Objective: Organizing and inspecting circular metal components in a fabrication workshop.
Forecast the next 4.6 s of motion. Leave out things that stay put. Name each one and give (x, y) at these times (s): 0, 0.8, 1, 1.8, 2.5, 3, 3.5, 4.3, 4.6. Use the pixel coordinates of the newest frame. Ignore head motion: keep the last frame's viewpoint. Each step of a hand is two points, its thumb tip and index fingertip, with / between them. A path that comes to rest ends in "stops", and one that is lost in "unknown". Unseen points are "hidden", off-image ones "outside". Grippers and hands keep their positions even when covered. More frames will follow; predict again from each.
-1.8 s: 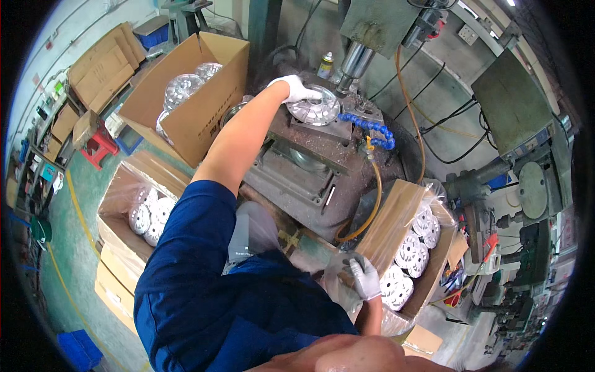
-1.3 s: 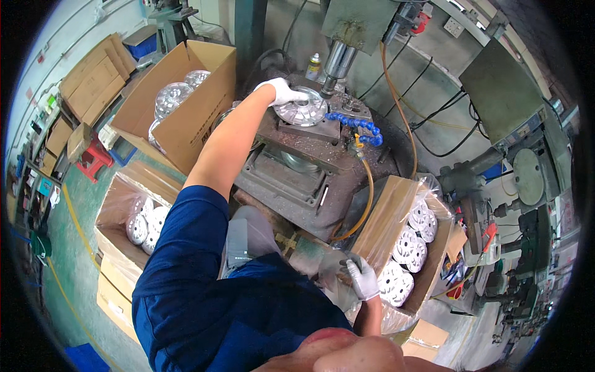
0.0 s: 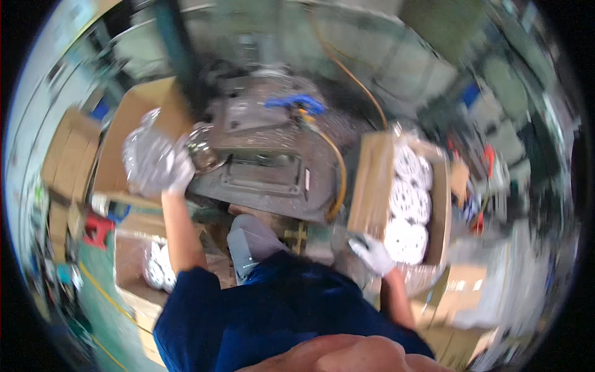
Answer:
round silver metal disc: (149, 160) (415, 177) (421, 166) stops
round silver metal disc: hidden hidden hidden (196, 262) (203, 267) (160, 260) (268, 224) (242, 133) (248, 108)
left hand: (168, 153)/(185, 136) (286, 206)/(293, 217) (254, 197)/(266, 208) (151, 267)/(149, 267) (192, 264)/(184, 267) (147, 264)/(152, 260) (233, 235)/(241, 220) (244, 123)/(217, 108) (252, 98)/(224, 80)
right hand: (350, 244)/(353, 234) (421, 189)/(419, 187) (425, 173)/(424, 173) (429, 178)/(429, 175) (395, 174)/(392, 166) (390, 183)/(387, 176) (288, 195)/(268, 208) (292, 228)/(289, 212) (324, 246)/(322, 242)

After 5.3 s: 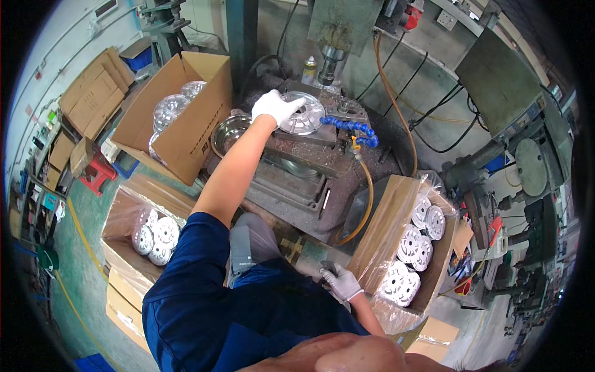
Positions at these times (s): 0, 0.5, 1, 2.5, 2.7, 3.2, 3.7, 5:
round silver metal disc: (300, 113) (297, 111) (300, 111) hidden (299, 111) (298, 111) (262, 111) (360, 254)
right hand: (324, 271)/(326, 266) (324, 274)/(328, 267) (322, 275)/(326, 268) (324, 274)/(328, 266) (325, 274)/(329, 265) (328, 276)/(334, 269) (332, 273)/(338, 266) (376, 267)/(375, 257)

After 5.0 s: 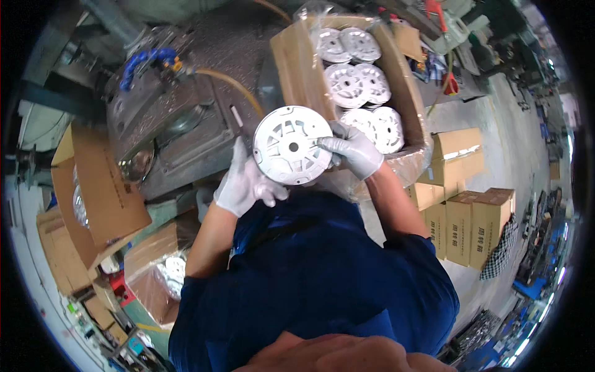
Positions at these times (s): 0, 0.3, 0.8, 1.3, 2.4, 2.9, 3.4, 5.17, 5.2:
round silver metal disc: (293, 146) (367, 85) (373, 81) stops
round silver metal disc: hidden hidden hidden hidden (184, 265) (190, 219) (191, 169) (135, 93) (134, 93)
left hand: (234, 139)/(280, 146) (212, 164)/(246, 164) (163, 210)/(182, 202) (130, 255)/(132, 250) (176, 271)/(179, 271) (193, 248)/(183, 230) (185, 161)/(153, 146) (126, 86)/(119, 103) (126, 86)/(118, 103)
right hand: (323, 143)/(318, 131) (382, 96)/(381, 91) (376, 98)/(384, 92) (369, 108)/(377, 98) (280, 143)/(273, 133) (213, 165)/(213, 200) (210, 159)/(202, 143) (294, 177)/(291, 168) (293, 177)/(290, 167)

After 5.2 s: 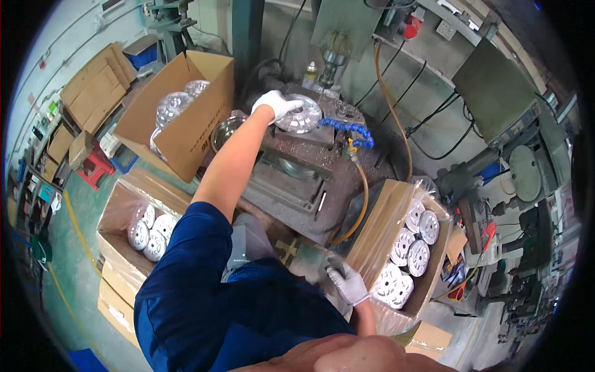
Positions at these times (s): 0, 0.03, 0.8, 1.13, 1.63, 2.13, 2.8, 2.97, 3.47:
round silver metal disc: (298, 113) (298, 113) (295, 113) (294, 112) (293, 112) (293, 112) (276, 117) (220, 143) (358, 268)
right hand: (330, 271)/(331, 264) (330, 270)/(331, 263) (325, 270)/(330, 262) (325, 269)/(329, 259) (323, 270)/(329, 260) (323, 272)/(330, 261) (330, 281)/(337, 270) (325, 281)/(333, 266) (379, 272)/(383, 263)

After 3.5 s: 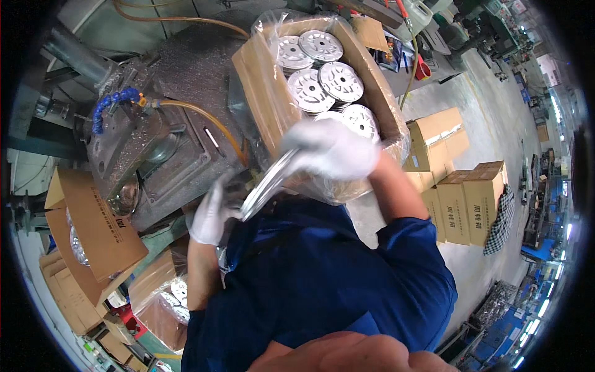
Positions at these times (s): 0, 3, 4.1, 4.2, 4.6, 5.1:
round silver metal disc: (270, 184) hidden (363, 128) stops
round silver metal disc: hidden (200, 297) (173, 246) (177, 226) (184, 195) (130, 187)
left hand: (214, 183)/(236, 183) (184, 317)/(183, 316) (164, 269)/(164, 254) (162, 250)/(171, 238) (168, 196)/(147, 191) (117, 182)/(109, 186)
right hand: (295, 162)/(290, 149) (310, 143)/(297, 129) (205, 241)/(170, 222) (204, 224)/(180, 208) (202, 194)/(201, 196) (196, 215)/(190, 208)

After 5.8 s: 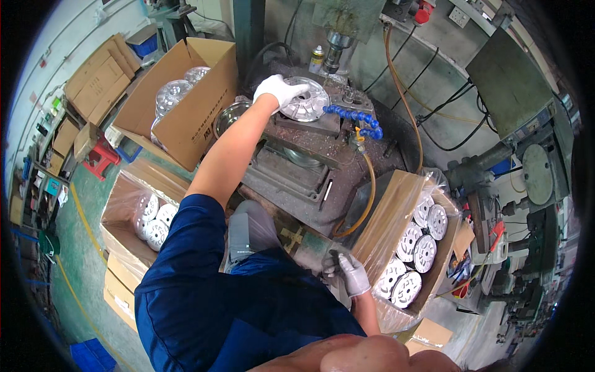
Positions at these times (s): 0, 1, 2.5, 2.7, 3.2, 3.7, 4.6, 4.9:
round silver metal disc: (303, 100) (300, 100) (304, 99) (305, 99) (305, 99) (303, 98) (279, 97) (207, 180)
left hand: (307, 89)/(280, 84) (307, 90)/(279, 91) (307, 89)/(282, 87) (307, 89)/(282, 86) (307, 89)/(282, 86) (307, 88)/(282, 86) (263, 77)/(257, 82) (232, 185)/(232, 173)
right hand: (340, 256)/(332, 252) (333, 259)/(329, 255) (324, 264)/(322, 258) (323, 263)/(322, 257) (323, 261)/(322, 255) (328, 263)/(328, 258) (330, 265)/(332, 261) (327, 258)/(339, 233)

